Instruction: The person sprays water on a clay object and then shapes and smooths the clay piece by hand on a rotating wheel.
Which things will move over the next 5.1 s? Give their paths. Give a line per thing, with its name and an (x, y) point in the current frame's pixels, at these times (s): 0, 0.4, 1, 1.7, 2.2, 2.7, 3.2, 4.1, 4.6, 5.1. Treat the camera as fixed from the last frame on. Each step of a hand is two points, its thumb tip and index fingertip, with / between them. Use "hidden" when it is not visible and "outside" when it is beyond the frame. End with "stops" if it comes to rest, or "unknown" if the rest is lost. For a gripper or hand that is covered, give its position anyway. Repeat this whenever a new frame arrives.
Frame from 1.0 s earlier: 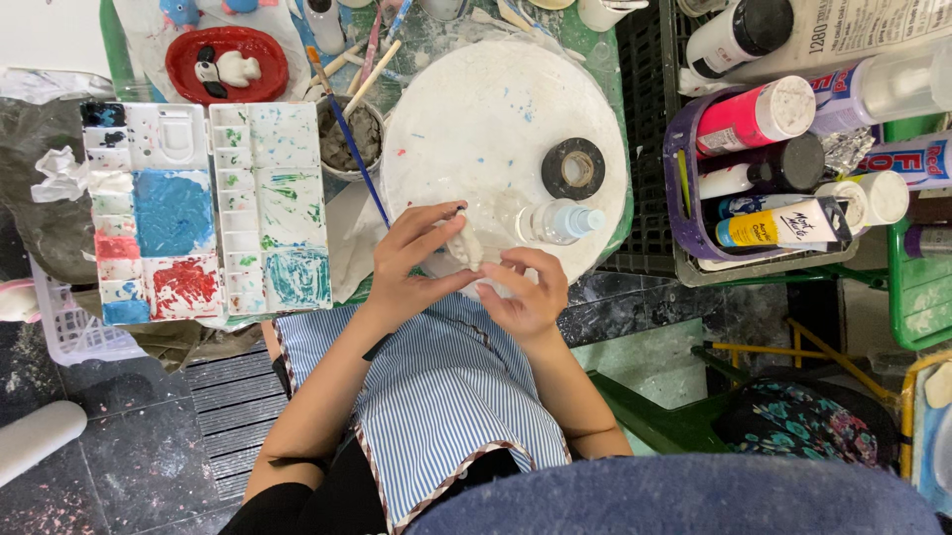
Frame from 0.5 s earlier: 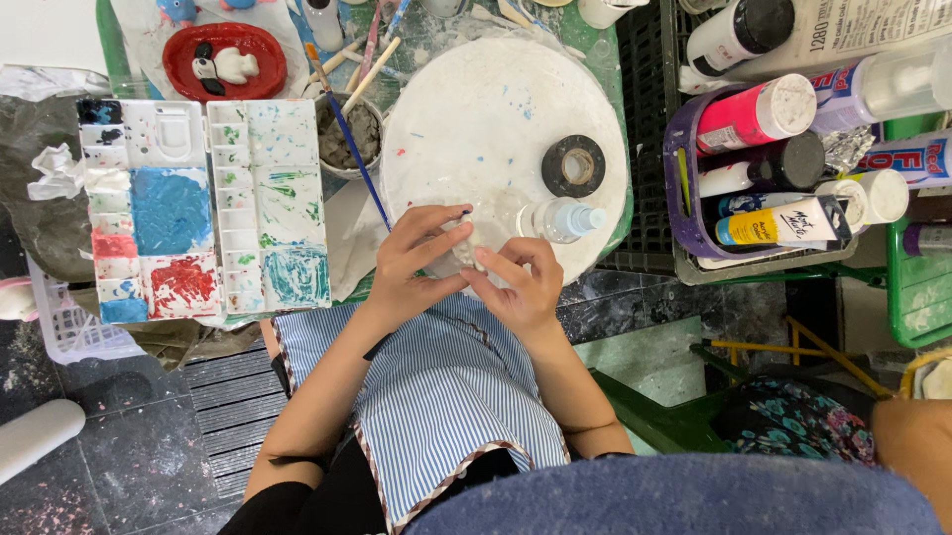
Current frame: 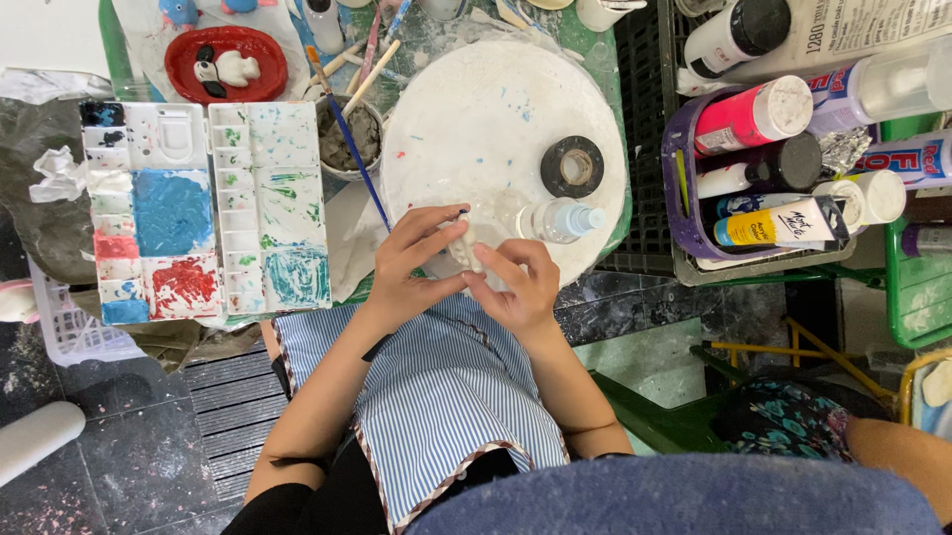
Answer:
round clay piece: (464, 247) (463, 244) (459, 247) (440, 248) (430, 249) (436, 253) (452, 253) (425, 239) (414, 224) (417, 210)
clear spray bottle with blue nozzle: (561, 220) (561, 220) (561, 220) (561, 220) (561, 220) (561, 220) (561, 220) (561, 220) (567, 240) (570, 248)
left hand: (475, 275)/(466, 224) (474, 274)/(462, 216) (472, 281)/(459, 213) (422, 286)/(440, 200) (405, 282)/(435, 202) (409, 286)/(438, 205) (449, 297)/(443, 208) (387, 259)/(435, 194) (408, 257)/(406, 182) (437, 242)/(400, 175)
right hand: (465, 272)/(482, 247) (469, 285)/(476, 270) (467, 275)/(475, 245) (442, 302)/(459, 237) (436, 307)/(449, 244) (468, 297)/(476, 253) (454, 312)/(462, 238) (566, 295)/(614, 289) (533, 231)/(599, 201) (551, 240)/(614, 204)

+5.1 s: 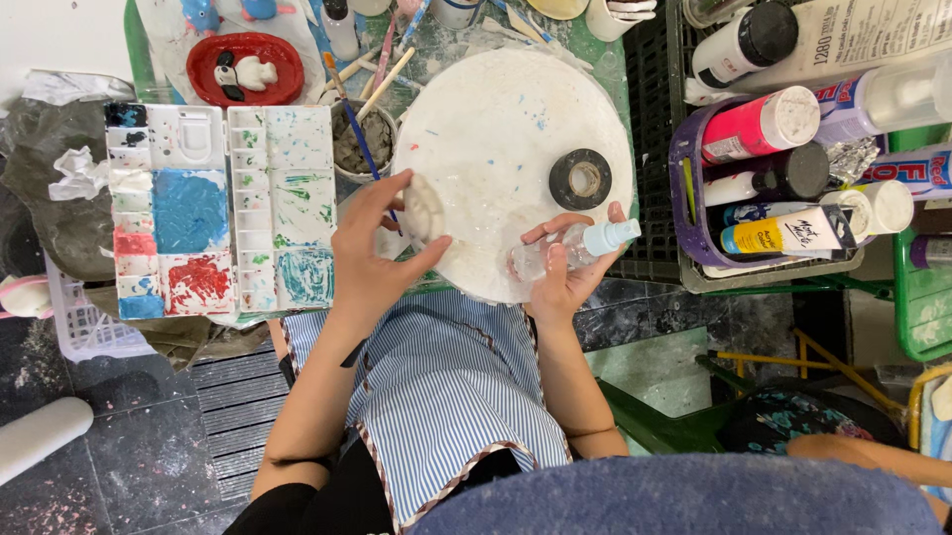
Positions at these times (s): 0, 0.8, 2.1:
round clay piece: (422, 210) (476, 200) (470, 200)
clear spray bottle with blue nozzle: (573, 248) (592, 239) (590, 237)
left hand: (442, 242)/(407, 175) (478, 238)/(467, 156) (458, 248)/(434, 167)
right hand: (555, 241)/(617, 206) (579, 230)/(621, 191) (553, 236)/(610, 194)

